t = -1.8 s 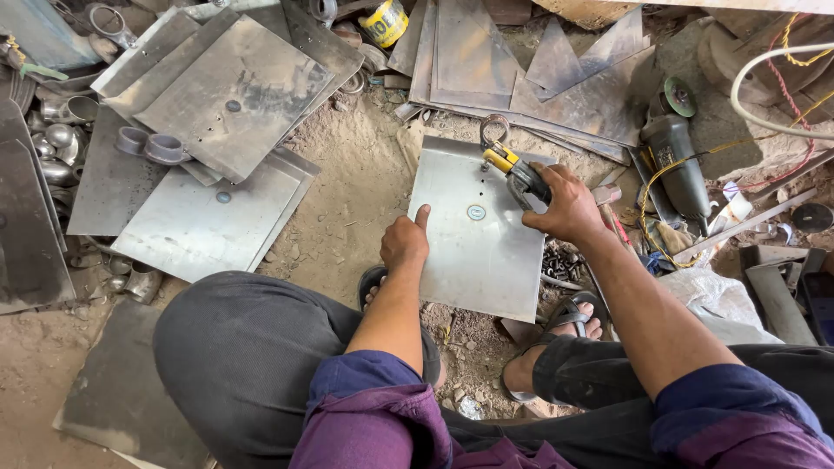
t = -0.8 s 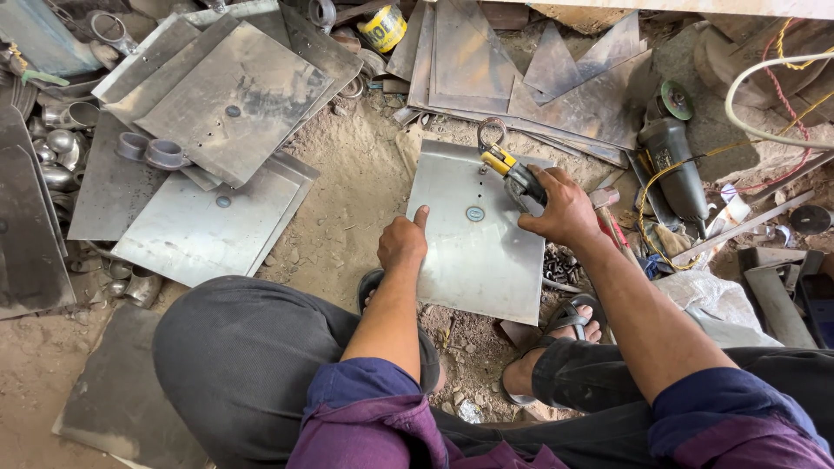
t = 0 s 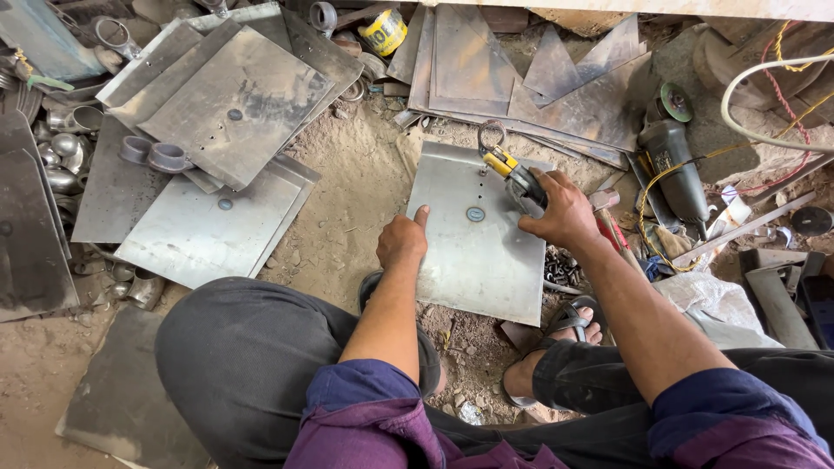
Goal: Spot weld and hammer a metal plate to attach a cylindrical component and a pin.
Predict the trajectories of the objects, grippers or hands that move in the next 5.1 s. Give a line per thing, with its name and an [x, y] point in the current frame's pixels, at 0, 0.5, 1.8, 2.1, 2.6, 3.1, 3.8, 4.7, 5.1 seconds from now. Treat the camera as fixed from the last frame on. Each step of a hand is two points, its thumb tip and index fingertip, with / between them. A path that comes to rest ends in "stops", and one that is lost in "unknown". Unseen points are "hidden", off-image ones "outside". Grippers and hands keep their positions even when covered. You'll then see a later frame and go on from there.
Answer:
right hand: [522, 221]/[535, 168] [522, 220]/[534, 168] [513, 226]/[526, 174] stops

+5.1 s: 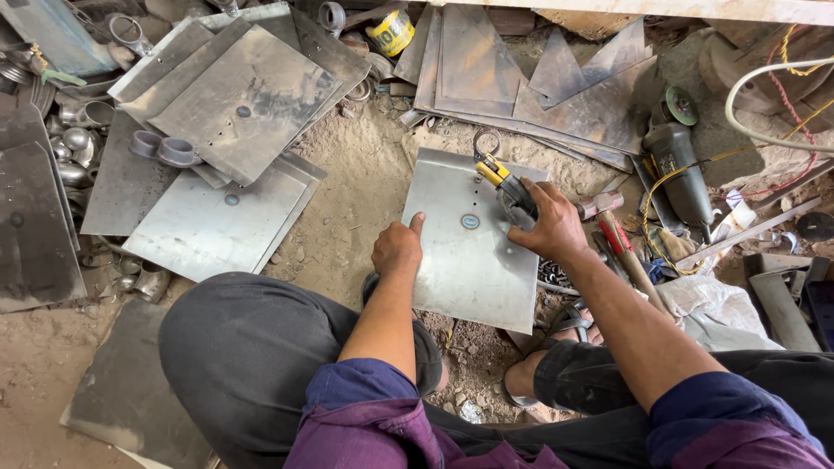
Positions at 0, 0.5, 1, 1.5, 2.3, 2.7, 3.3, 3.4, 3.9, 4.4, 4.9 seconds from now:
right hand: [513, 232]/[527, 178] [510, 228]/[523, 179] [514, 224]/[524, 177] [515, 226]/[529, 179] [516, 231]/[523, 186] [517, 225]/[529, 180] [516, 227]/[527, 181] [516, 227]/[527, 182] [513, 231]/[512, 187] [515, 223]/[529, 179] [516, 228]/[529, 183]

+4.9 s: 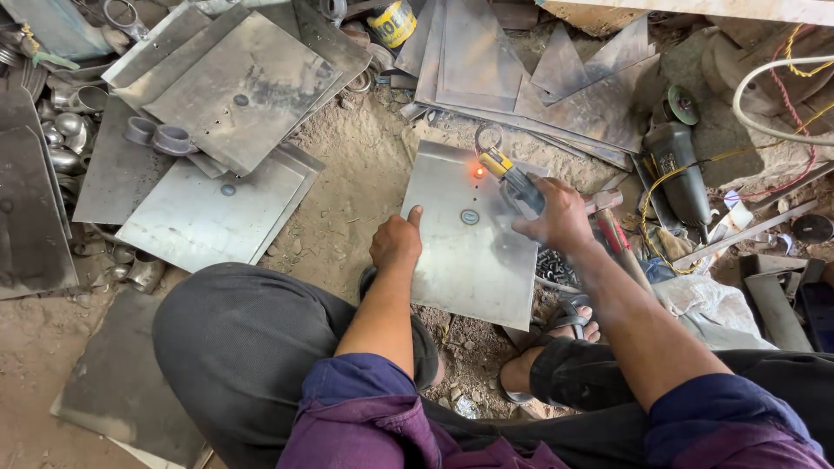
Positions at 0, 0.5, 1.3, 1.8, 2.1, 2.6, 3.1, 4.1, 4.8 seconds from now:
right hand: [518, 223]/[531, 178] [517, 221]/[532, 177] [517, 214]/[535, 165] [502, 212]/[520, 169] [518, 220]/[532, 174] stops

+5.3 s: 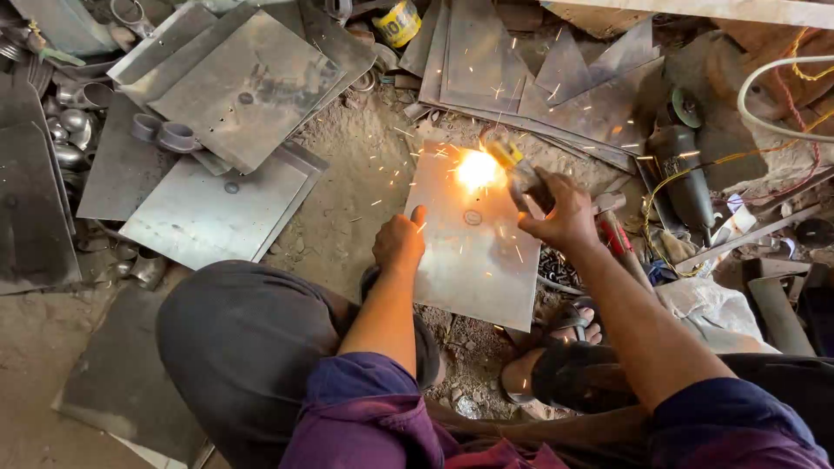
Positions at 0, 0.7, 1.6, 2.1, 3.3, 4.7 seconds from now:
yellow and black welding electrode holder: [523, 173] [521, 179] [519, 183] [545, 162] [566, 198] [566, 198]
red-handled ball-peen hammer: [618, 236] [618, 236] [618, 236] [618, 236] [616, 233] [538, 174]
right hand: [524, 217]/[538, 169] [523, 220]/[537, 180] [522, 223]/[535, 180] [538, 206]/[563, 158] [612, 268]/[634, 242] [537, 196]/[551, 205]

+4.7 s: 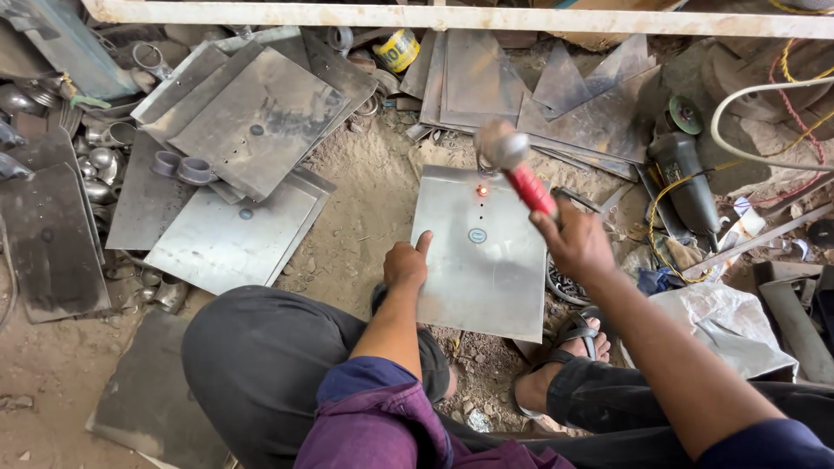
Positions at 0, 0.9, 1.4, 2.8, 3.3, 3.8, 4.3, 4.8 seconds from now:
red-handled ball-peen hammer: [533, 190] [518, 207] [515, 219] [508, 209] [512, 217] [507, 214] [527, 193] [546, 175]
right hand: [534, 211]/[549, 218] [528, 223]/[543, 255] [517, 239]/[542, 253] [512, 230]/[526, 260] [519, 228]/[539, 252] [516, 229]/[535, 247] [520, 210]/[535, 234] [540, 202]/[542, 227]

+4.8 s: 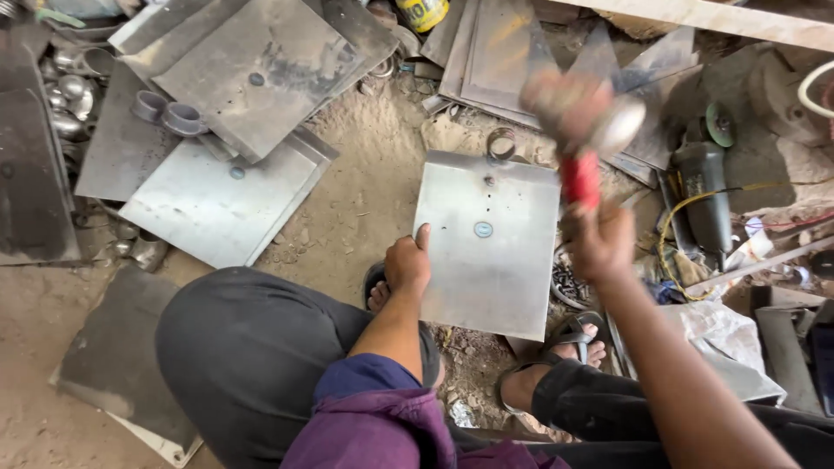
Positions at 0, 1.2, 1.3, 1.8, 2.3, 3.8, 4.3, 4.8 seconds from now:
red-handled ball-peen hammer: [580, 180] [527, 213] [528, 208] [533, 211] [519, 207] [555, 199] [566, 198] [584, 184]
right hand: [570, 208]/[565, 233] [533, 236]/[557, 270] [538, 228]/[549, 266] [546, 257]/[540, 229] [525, 226]/[542, 258] [548, 223]/[565, 238] [561, 219]/[562, 234] [571, 200]/[571, 231]

